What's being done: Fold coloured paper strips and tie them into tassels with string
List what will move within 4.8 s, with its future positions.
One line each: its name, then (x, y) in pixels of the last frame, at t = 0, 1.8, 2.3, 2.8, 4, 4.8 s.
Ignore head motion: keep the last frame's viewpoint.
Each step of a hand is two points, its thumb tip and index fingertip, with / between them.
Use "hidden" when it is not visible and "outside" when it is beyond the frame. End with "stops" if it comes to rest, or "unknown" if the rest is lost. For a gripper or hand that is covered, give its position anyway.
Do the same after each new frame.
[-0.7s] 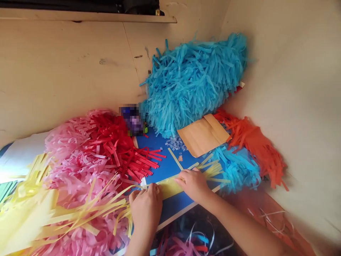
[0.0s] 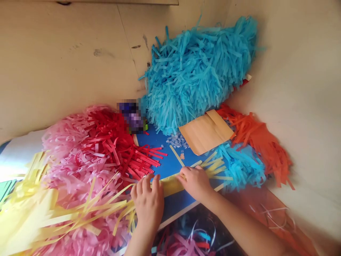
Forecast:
yellow fringed paper strip (tassel): (170, 186) (160, 169) (165, 185) (167, 187) (165, 188) (169, 186)
left hand: (159, 182)/(159, 179) (152, 177)/(157, 176) (156, 198)/(162, 194) (154, 202)/(158, 201) (161, 198)/(164, 197) (161, 193)/(163, 191)
right hand: (177, 175)/(183, 177) (141, 221)/(143, 199) (170, 196)/(165, 194) (181, 178)/(182, 182) (168, 206)/(165, 186) (174, 186)/(176, 184)

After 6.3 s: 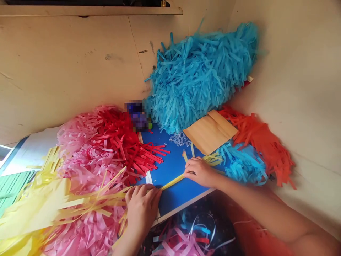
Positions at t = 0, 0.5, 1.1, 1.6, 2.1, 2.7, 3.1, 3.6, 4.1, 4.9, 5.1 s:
left hand: (158, 190)/(159, 194) (159, 189)/(158, 196) (161, 190)/(163, 191) (160, 186)/(158, 193) (166, 190)/(171, 187) (166, 187)/(169, 189) (167, 183)/(166, 189) (167, 182)/(165, 187) (167, 185)/(166, 190) (161, 190)/(161, 194) (160, 189)/(160, 196)
right hand: (184, 174)/(187, 177) (184, 172)/(189, 175) (185, 177)/(187, 176) (184, 173)/(189, 175) (179, 178)/(178, 174) (180, 177)/(182, 179) (177, 177)/(180, 177) (176, 176)/(179, 177) (174, 182)/(177, 186) (188, 177)/(191, 179) (188, 176)/(191, 179)

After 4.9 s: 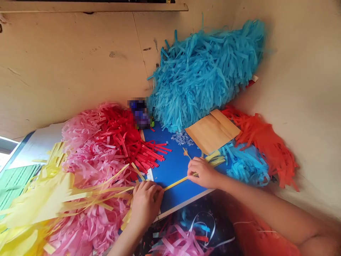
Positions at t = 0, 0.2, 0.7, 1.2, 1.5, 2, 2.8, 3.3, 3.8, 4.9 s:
yellow fringed paper strip (tassel): (175, 184) (175, 184) (180, 181) (173, 181) (176, 194) (199, 254) outside outside outside hidden
left hand: (162, 187)/(162, 191) (161, 186)/(161, 193) (170, 188)/(174, 182) (171, 186)/(172, 189) (174, 200)/(176, 198) outside/(177, 239) (165, 253)/(170, 244) (160, 255)/outside (158, 252)/(165, 249) unknown
right hand: (189, 175)/(191, 177) (189, 174)/(192, 177) (190, 174)/(192, 176) (176, 182)/(180, 185) (179, 193)/(180, 198) outside/(180, 243) outside/(176, 250) outside/(169, 251) outside/(169, 253) (175, 191)/(175, 193)

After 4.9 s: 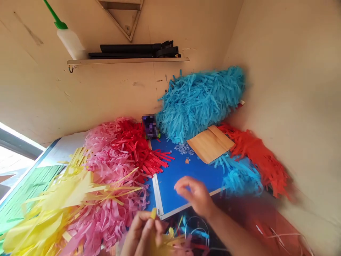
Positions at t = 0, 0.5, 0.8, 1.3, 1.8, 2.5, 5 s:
yellow fringed paper strip (tassel): hidden hidden (166, 231) (170, 237) (172, 236) (178, 231) outside
right hand: (178, 187)/(178, 190) (190, 161)/(189, 162) (191, 161)/(189, 163) (172, 205)/(172, 208) (176, 209)/(175, 213) (179, 213)/(181, 215) (230, 250)/outside

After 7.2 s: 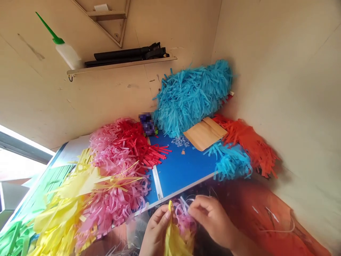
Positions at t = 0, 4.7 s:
left hand: (170, 210)/(171, 211) (40, 215)/(35, 215)

